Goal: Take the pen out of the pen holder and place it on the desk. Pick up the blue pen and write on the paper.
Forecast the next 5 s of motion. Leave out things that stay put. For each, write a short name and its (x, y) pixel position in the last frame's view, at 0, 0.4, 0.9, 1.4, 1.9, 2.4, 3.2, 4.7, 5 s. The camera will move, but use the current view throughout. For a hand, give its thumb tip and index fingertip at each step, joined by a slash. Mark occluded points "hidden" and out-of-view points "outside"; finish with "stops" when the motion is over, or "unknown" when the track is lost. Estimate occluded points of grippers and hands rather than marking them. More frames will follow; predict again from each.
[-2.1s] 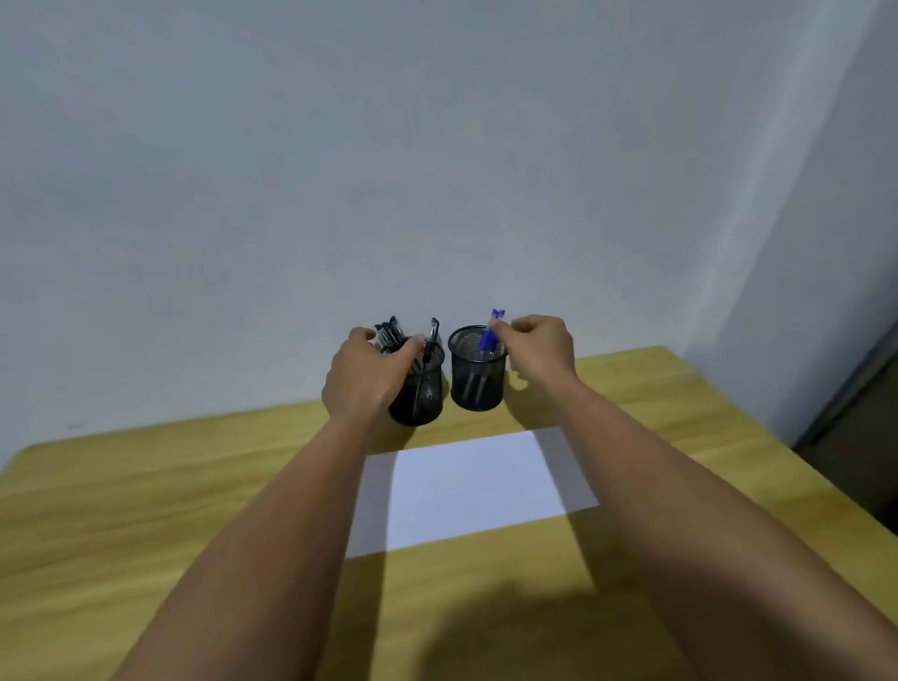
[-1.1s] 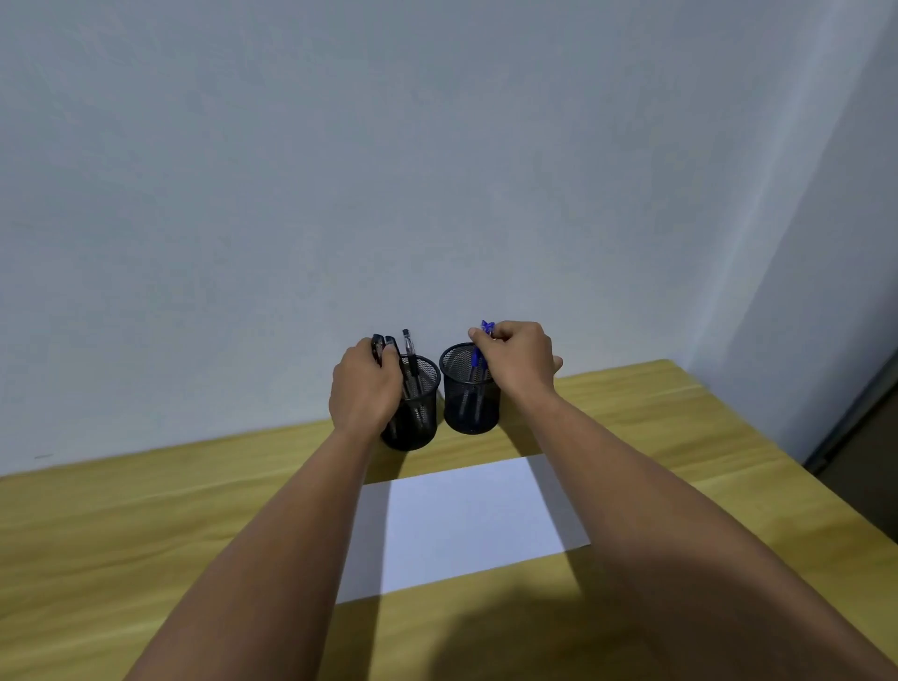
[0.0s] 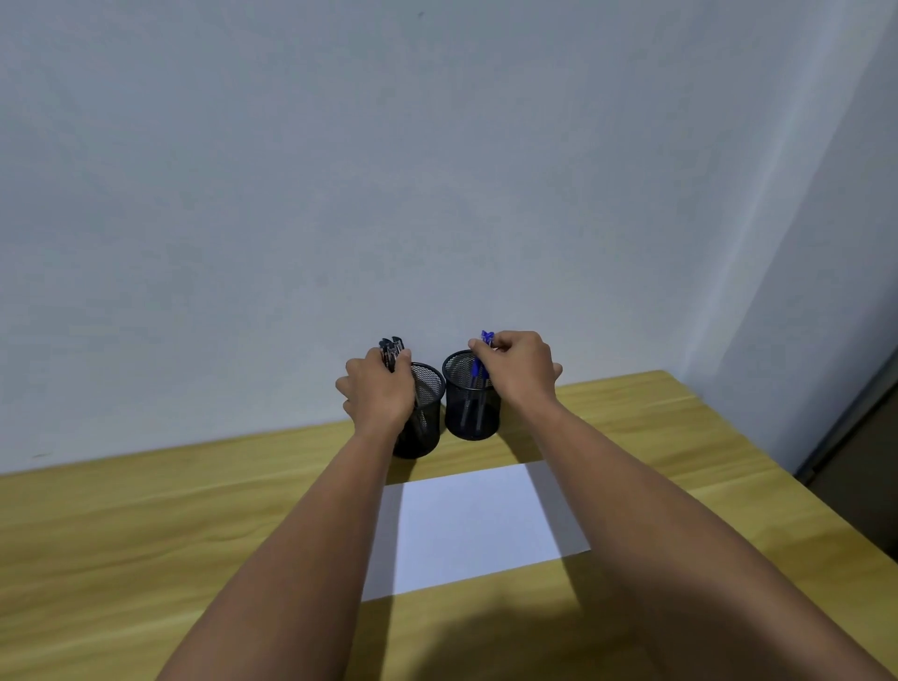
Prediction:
bunch of black pens: (397, 368) (376, 356) (319, 301) (164, 532) (198, 551) (182, 558) (153, 593) stops
blue pen: (481, 376) (480, 373) (448, 291) (283, 491) (252, 552) (270, 539) (406, 506) (464, 479) (454, 482)
blue pen: (476, 375) (472, 372) (426, 290) (238, 516) (216, 583) (201, 594) stops
blue pen cap: (490, 338) (487, 335) (459, 227) (287, 417) (261, 498) (252, 487) (350, 556) (320, 506) (314, 507)
blue pen cap: (484, 337) (481, 335) (449, 225) (268, 424) (239, 515) (235, 521) stops
left hand: (399, 348)/(388, 363) (374, 342)/(374, 358) (299, 229)/(307, 253) (184, 453)/(182, 481) (188, 525)/(161, 512) (172, 529)/(151, 491) (348, 565)/(327, 619) (326, 516)/(324, 484) (348, 538)/(344, 497)
right hand: (476, 338)/(495, 367) (474, 334)/(491, 363) (436, 218)/(456, 265) (251, 430)/(288, 458) (250, 509)/(279, 508) (257, 526)/(275, 521) (392, 489)/(379, 523) (454, 492)/(447, 480) (449, 501)/(441, 485)

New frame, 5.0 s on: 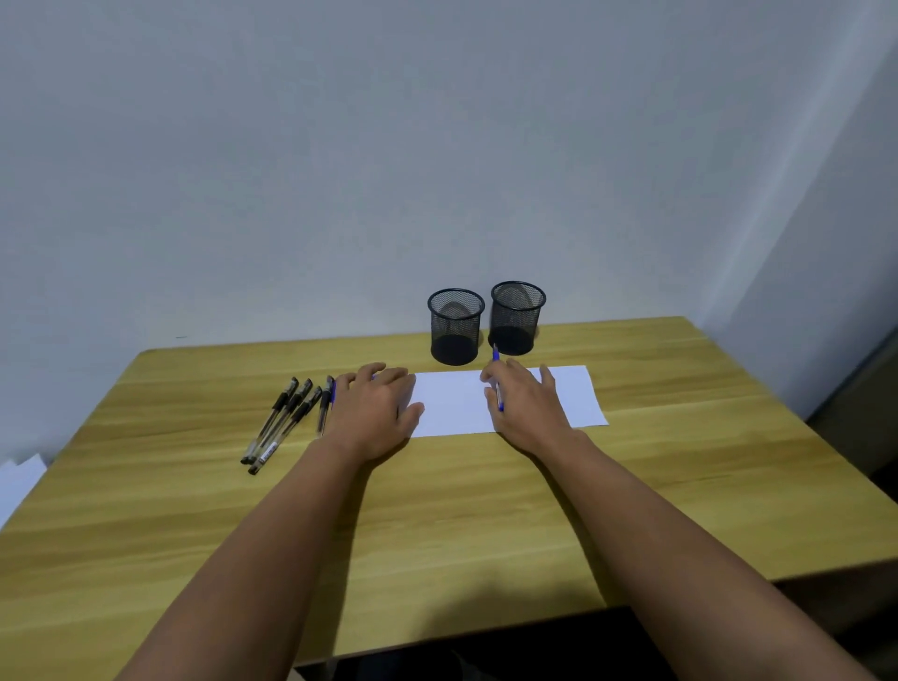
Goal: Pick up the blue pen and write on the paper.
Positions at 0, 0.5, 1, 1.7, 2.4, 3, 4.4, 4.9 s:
blue pen: (497, 378) (506, 397) (559, 415) (547, 359) (463, 391) stops
white sheet of paper: (501, 400) (506, 416) (528, 443) stops
left hand: (418, 404)/(412, 381) (424, 423)/(417, 406) (440, 467)/(425, 421) (438, 474)/(421, 420) (431, 460)/(417, 416) stops
right hand: (492, 391)/(486, 380) (501, 409)/(495, 402) (525, 432)/(548, 422) (543, 336)/(523, 334) (424, 386)/(441, 407) (436, 395)/(444, 412) stops

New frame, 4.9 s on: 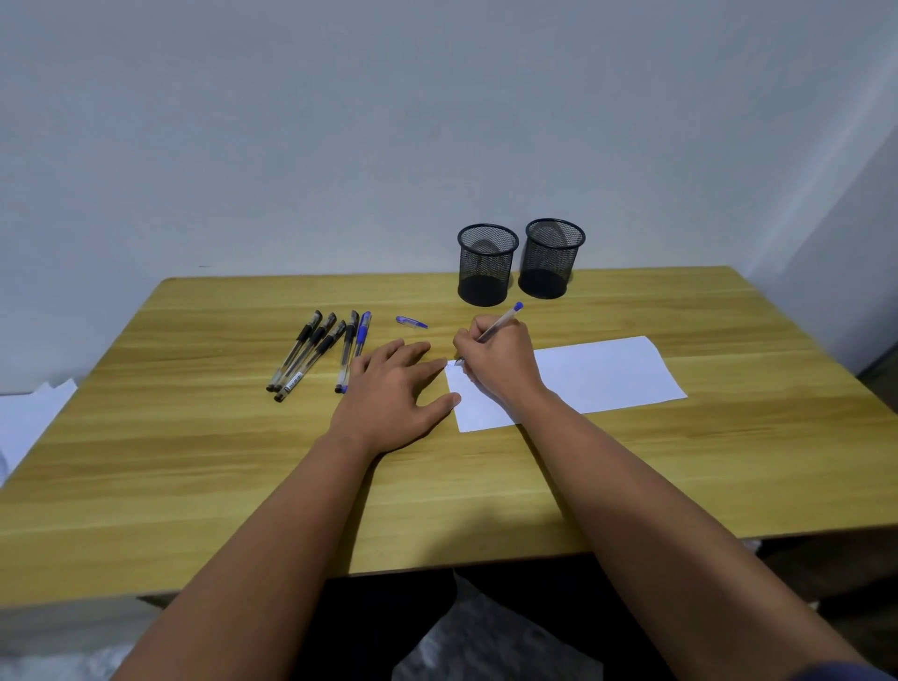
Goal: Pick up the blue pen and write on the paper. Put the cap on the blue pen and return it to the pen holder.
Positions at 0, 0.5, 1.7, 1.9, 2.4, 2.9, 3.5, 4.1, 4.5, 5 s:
blue pen: (490, 331) (497, 328) (495, 327) (522, 313) (556, 322) (547, 324) (565, 288) (604, 285) (593, 295) (589, 292)
blue pen cap: (411, 322) (411, 322) (411, 322) (411, 322) (411, 322) (418, 323) (485, 301) (515, 298) (510, 301) (514, 295)
left hand: (455, 393)/(445, 358) (455, 392)/(444, 358) (455, 394)/(444, 359) (454, 395)/(445, 359) (443, 367)/(433, 343) (408, 320)/(409, 320) (475, 306)/(479, 306) (504, 299)/(510, 300) (499, 299)/(503, 300) (501, 290)/(509, 298)
right hand: (463, 337)/(474, 354) (470, 331)/(480, 353) (471, 333)/(482, 353) (482, 306)/(495, 330) (521, 337)/(516, 340) (517, 338)/(514, 343) (524, 292)/(518, 293) (545, 293)/(543, 291) (556, 284)/(545, 290) (548, 281)/(541, 292)

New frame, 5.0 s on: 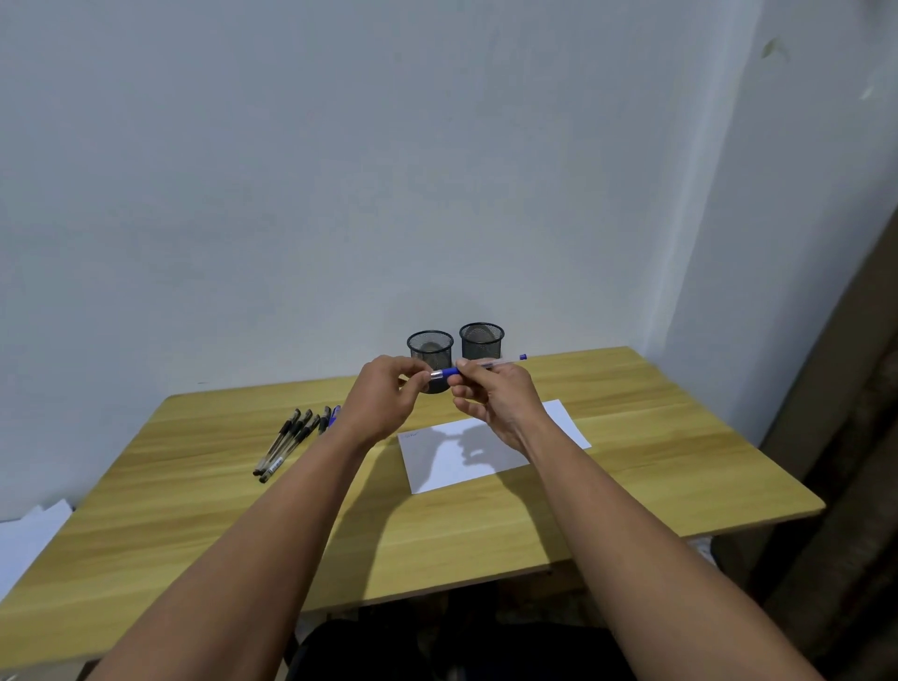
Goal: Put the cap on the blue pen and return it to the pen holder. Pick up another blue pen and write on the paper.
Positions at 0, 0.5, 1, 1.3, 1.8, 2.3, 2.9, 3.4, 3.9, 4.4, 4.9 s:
blue pen: (477, 366) (498, 365) (503, 297) (483, 321) (478, 340) stops
blue pen: (334, 417) (334, 417) (334, 417) (334, 417) hidden hidden hidden (329, 439) (351, 430) (399, 342) (451, 344)
blue pen cap: (435, 375) (468, 339) (509, 264) (483, 295) (478, 305) (473, 315) stops
blue pen cap: (336, 412) (336, 412) (336, 412) (336, 412) hidden hidden hidden (337, 413) (337, 410) (373, 368) (374, 394)
left hand: (426, 372)/(433, 378) (464, 333)/(467, 334) (490, 338)/(462, 321) (497, 342)/(466, 343) (457, 320)/(434, 311) (380, 353)/(375, 337) (395, 362)/(398, 341) (327, 420)/(348, 404) (340, 414)/(347, 410) (380, 369)/(384, 369) (421, 361)/(424, 392)
right hand: (456, 363)/(453, 371) (487, 362)/(487, 362) (503, 292)/(507, 292) (479, 319)/(485, 321) (475, 308)/(472, 309) (422, 345)/(418, 336) (435, 346)/(436, 344) (349, 416)/(347, 420) (348, 431)/(360, 421) (389, 348)/(391, 358) (441, 349)/(436, 360)

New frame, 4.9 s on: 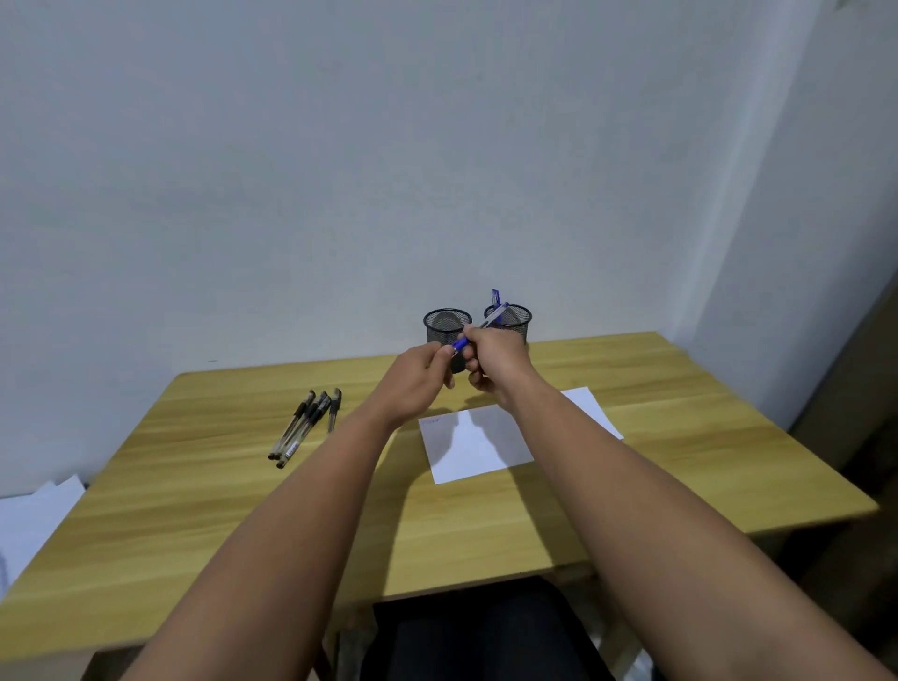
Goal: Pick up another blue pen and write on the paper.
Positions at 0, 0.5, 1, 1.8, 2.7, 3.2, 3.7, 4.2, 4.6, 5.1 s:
blue pen: (478, 329) (565, 329) (519, 408) (503, 381) (479, 395) (477, 399) stops
blue pen cap: (392, 380) (392, 404) (389, 406) stops
left hand: (447, 347)/(448, 379) (388, 406)/(380, 415) (425, 439)/(422, 425) (428, 448)/(429, 430) (426, 448)/(425, 430) (433, 453)/(425, 430) (439, 465)/(424, 428) stops
right hand: (466, 334)/(461, 346) (545, 325)/(541, 333) (510, 407)/(512, 397) (492, 369)/(483, 368) (453, 414)/(459, 416) (454, 421)/(458, 426) (453, 422)/(455, 425) (452, 427)/(456, 427) (451, 404)/(458, 425) (452, 410)/(464, 430)

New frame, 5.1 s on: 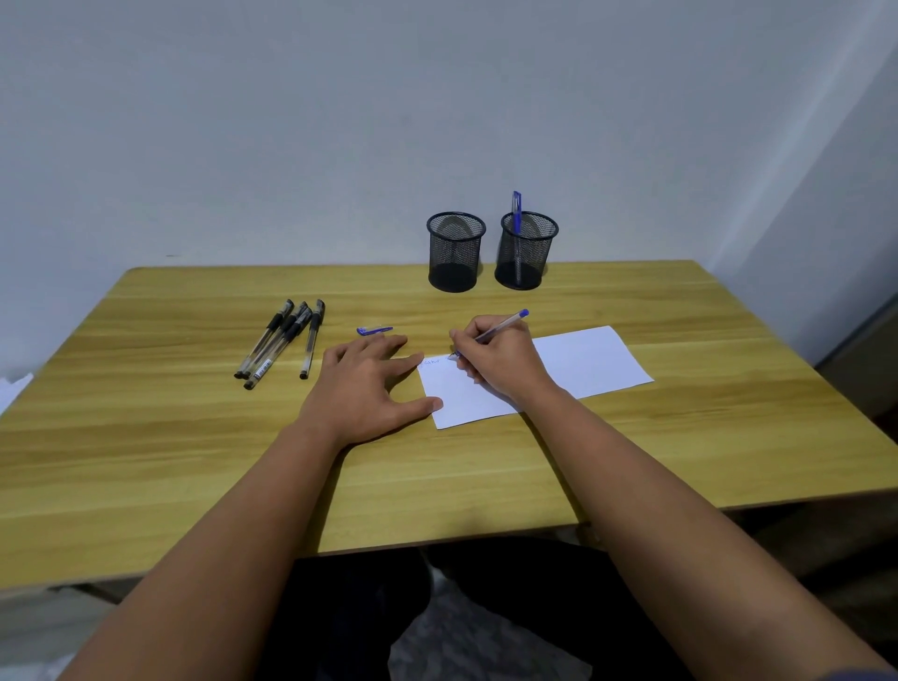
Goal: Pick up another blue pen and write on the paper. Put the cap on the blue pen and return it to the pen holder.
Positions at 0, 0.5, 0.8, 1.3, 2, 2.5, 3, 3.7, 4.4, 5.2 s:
blue pen: (490, 333) (495, 329) (495, 329) (498, 328) (519, 303) (512, 297) (499, 285) (494, 324) (563, 271) (539, 220)
blue pen cap: (375, 330) (375, 330) (375, 330) (375, 330) (375, 330) (380, 330) (423, 293) (440, 285) (526, 230) (544, 184)
left hand: (436, 401)/(422, 356) (438, 400)/(422, 353) (437, 399)/(422, 353) (437, 400)/(422, 353) (436, 397)/(420, 347) (368, 324)/(364, 325) (407, 297)/(410, 295) (422, 272)/(426, 266) (490, 261)/(483, 240) (541, 245)/(504, 246)
right hand: (456, 334)/(468, 358) (462, 331)/(472, 356) (466, 328)/(478, 356) (468, 325)/(481, 353) (482, 295)/(482, 317) (490, 294)/(483, 297) (480, 282)/(477, 288) (492, 317)/(484, 320) (559, 274)/(555, 269) (540, 211)/(544, 216)

